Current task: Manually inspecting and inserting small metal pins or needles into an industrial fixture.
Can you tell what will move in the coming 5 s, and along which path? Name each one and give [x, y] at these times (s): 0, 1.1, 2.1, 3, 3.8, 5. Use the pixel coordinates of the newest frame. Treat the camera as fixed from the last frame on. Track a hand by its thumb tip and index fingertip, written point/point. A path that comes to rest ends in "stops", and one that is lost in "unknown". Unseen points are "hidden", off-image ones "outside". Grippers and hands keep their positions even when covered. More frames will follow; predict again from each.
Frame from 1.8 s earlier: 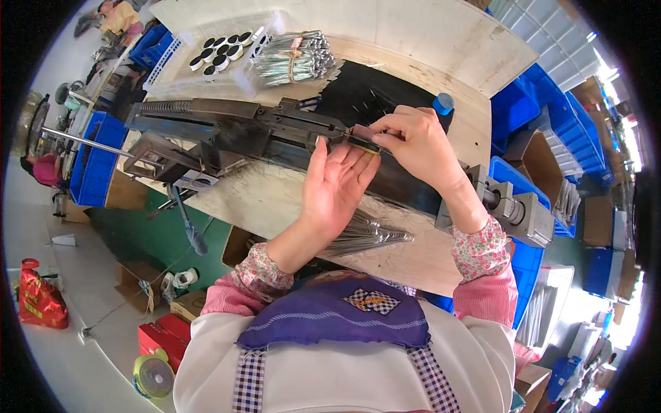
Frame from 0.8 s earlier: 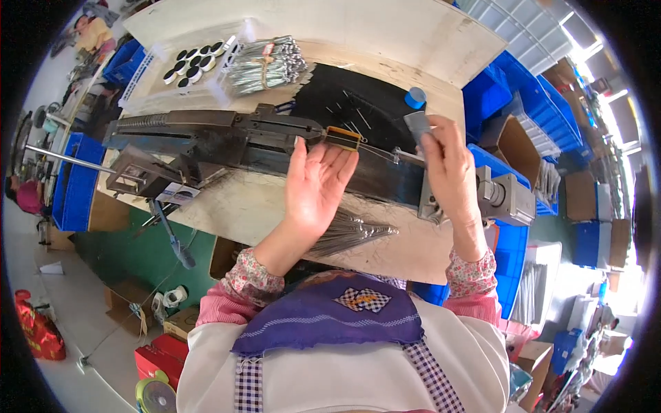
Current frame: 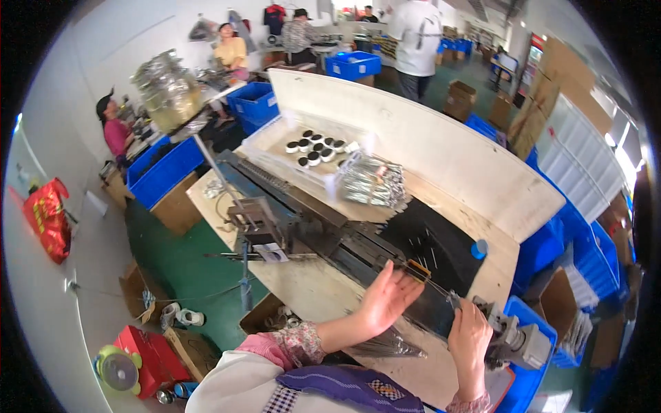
small flat metal plate: [454, 301] [440, 272] hidden [403, 342] [432, 348] [435, 253]
small yellow rectangular holder: [417, 272] [414, 267] [414, 269] [399, 294] stops
blue-handled lever: [246, 292] [246, 292] [246, 292] [214, 273] [248, 295] [248, 295]
left hand: [388, 259]/[414, 268] [383, 255]/[415, 265] [397, 258]/[415, 269] [215, 287]/[196, 263] [396, 341]/[399, 340] [407, 324]/[395, 328]
right hand: [459, 312]/[461, 302] [443, 298]/[453, 264] [431, 292]/[436, 265] [397, 343]/[403, 336] [428, 337]/[433, 331] [449, 261]/[447, 255]

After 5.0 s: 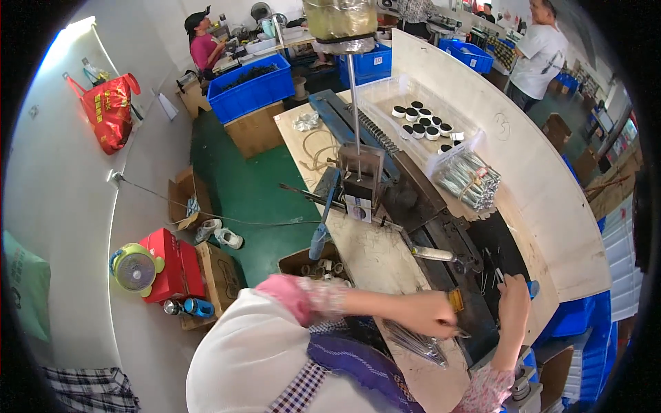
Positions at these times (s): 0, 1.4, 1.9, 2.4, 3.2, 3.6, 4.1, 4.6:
small flat metal plate: [500, 277] [472, 277] [467, 296] [463, 311] hidden hidden [496, 276] [514, 279]
small yellow rectangular holder: [455, 300] [455, 300] [455, 300] [458, 313] [452, 340] [448, 355] [479, 285] [476, 283]
pale tape-wrapped clamp handle: [433, 254] [433, 250] [455, 294] stops
left hand: [454, 332]/[439, 331] [442, 236]/[444, 262] [406, 266]/[398, 278] [369, 219]/[375, 227] [486, 309]/[480, 320] [478, 287]/[475, 300] [477, 287]/[475, 300] [466, 254]/[488, 288]
right hand: [508, 290]/[509, 284] [476, 282]/[477, 278] [461, 313]/[466, 301] [464, 319]/[470, 316] [462, 318]/[466, 317] [468, 349]/[473, 346] [490, 290]/[485, 285] [505, 290]/[512, 275]

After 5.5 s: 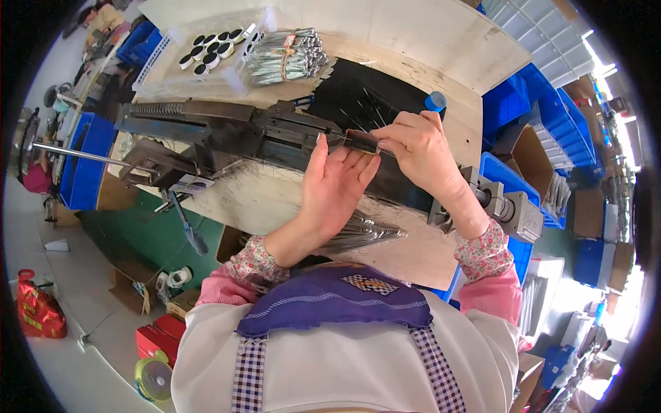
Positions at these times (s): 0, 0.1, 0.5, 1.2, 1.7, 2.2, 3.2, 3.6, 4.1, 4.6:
small flat metal plate: [362, 137] [363, 138] [356, 143] hidden hidden [353, 222] [427, 165] [390, 168] [385, 122] [389, 153]
small yellow rectangular holder: [360, 146] [362, 145] [355, 151] [354, 140] [352, 162] [351, 180] stops
pale tape-wrapped clamp handle: [327, 187] [327, 187] [327, 187] [327, 187] [327, 187] [327, 187] [327, 187] [337, 167] [266, 169] [266, 169]
thin looped wire pin: hidden hidden hidden hidden hidden hidden [306, 181] [348, 157] [343, 213] [375, 141]
left hand: [318, 136]/[369, 141] [318, 135]/[369, 140] [318, 134]/[367, 140] [317, 138]/[353, 153] [359, 168]/[368, 165] [203, 233]/[173, 219] [308, 200]/[315, 208] [346, 185]/[352, 210] [336, 219]/[334, 226] [366, 155]/[365, 153]
right hand: [386, 144]/[381, 138] [387, 144]/[382, 139] [384, 149]/[373, 141] [381, 169]/[372, 134] [382, 233]/[382, 220] [346, 227]/[359, 223] [428, 164]/[425, 147] [405, 168]/[399, 160] [400, 137]/[400, 134] [386, 159]/[390, 152]

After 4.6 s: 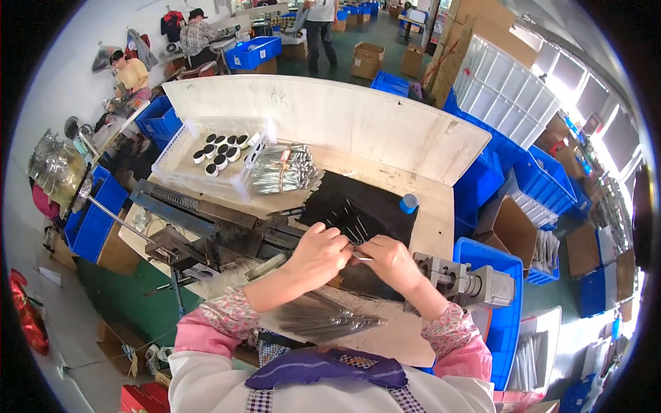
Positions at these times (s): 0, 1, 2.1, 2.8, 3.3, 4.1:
small flat metal plate: [362, 255] [349, 258] [337, 248] [356, 263] [383, 300] hidden
small yellow rectangular holder: [336, 280] [336, 280] [336, 280] [352, 272] [369, 309] [343, 246]
pale tape-wrapped clamp handle: [264, 267] [264, 267] [312, 278] [310, 283] stops
thin looped wire pin: [352, 246] [336, 245] hidden [363, 256] stops
left hand: [344, 258]/[344, 256] [325, 253]/[331, 248] [322, 285]/[319, 280] [229, 303]/[213, 294] [236, 267]/[245, 271] [346, 253]/[353, 263]
right hand: [360, 260]/[364, 254] [351, 256]/[346, 250] [338, 250]/[337, 244] [359, 269]/[364, 263] [371, 298]/[377, 300] [359, 241]/[351, 235]

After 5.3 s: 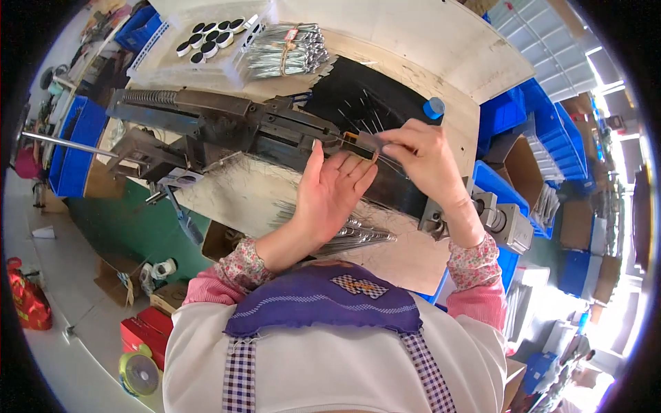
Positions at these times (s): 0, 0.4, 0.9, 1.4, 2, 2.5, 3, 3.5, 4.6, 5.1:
small flat metal plate: [369, 142] [362, 141] [345, 159] [410, 140] [388, 179] [353, 143] [363, 140] [365, 139] hidden [356, 227]
small yellow rectangular holder: [359, 146] [358, 146] [358, 143] [356, 146] [360, 145] [360, 146] [359, 147] [361, 146] [368, 177] [368, 185]
blue-handled lever: [189, 228] [189, 228] [189, 228] [189, 228] [189, 228] [189, 228] [189, 228] [189, 228] [189, 228] [146, 238]
left hand: [314, 141]/[365, 145] [318, 138]/[364, 143] [312, 138]/[360, 147] [310, 139]/[353, 145] [314, 141]/[359, 145] [314, 144]/[356, 143] [319, 142]/[361, 139] [318, 139]/[361, 139] [349, 192]/[362, 180] [159, 239]/[129, 234]
right hand: [389, 146]/[382, 138] [386, 153]/[382, 145] [384, 162]/[371, 154] [413, 150]/[405, 148] [373, 175]/[365, 178] [377, 154]/[370, 140] [380, 145]/[379, 141] [382, 145]/[381, 141] [358, 238]/[356, 235] [346, 232]/[349, 228]

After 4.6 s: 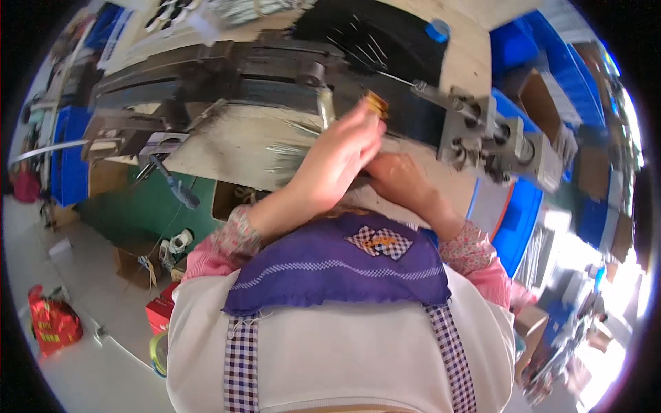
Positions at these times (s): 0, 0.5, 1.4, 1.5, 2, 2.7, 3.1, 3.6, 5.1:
small flat metal plate: hidden [369, 164] [432, 191] [438, 189] [432, 154] [417, 96] [395, 105] [406, 87] [381, 104]
pale tape-wrapped clamp handle: [325, 108] [325, 108] [325, 108] [325, 108] [325, 108] [340, 111] [244, 102] stops
blue-handled lever: [183, 193] [148, 213] [164, 212] stops
thin looped wire pin: hidden hidden [407, 177] [407, 173] [388, 155] [357, 128] [211, 153] hidden [387, 74]
left hand: [354, 121]/[370, 109] [164, 209]/[133, 212] [387, 183]/[405, 159] [400, 185]/[421, 154] [360, 202]/[356, 189] [352, 134]/[357, 161] [226, 151]/[245, 164] [385, 89]/[381, 88] [197, 170]/[176, 166]
right hand: [372, 176]/[370, 173] [358, 170]/[361, 165] [421, 191]/[424, 188] [420, 185]/[426, 185] [415, 179]/[421, 183] [425, 104]/[422, 93] [409, 101]/[404, 95] [407, 87]/[412, 82] [386, 111]/[390, 103]

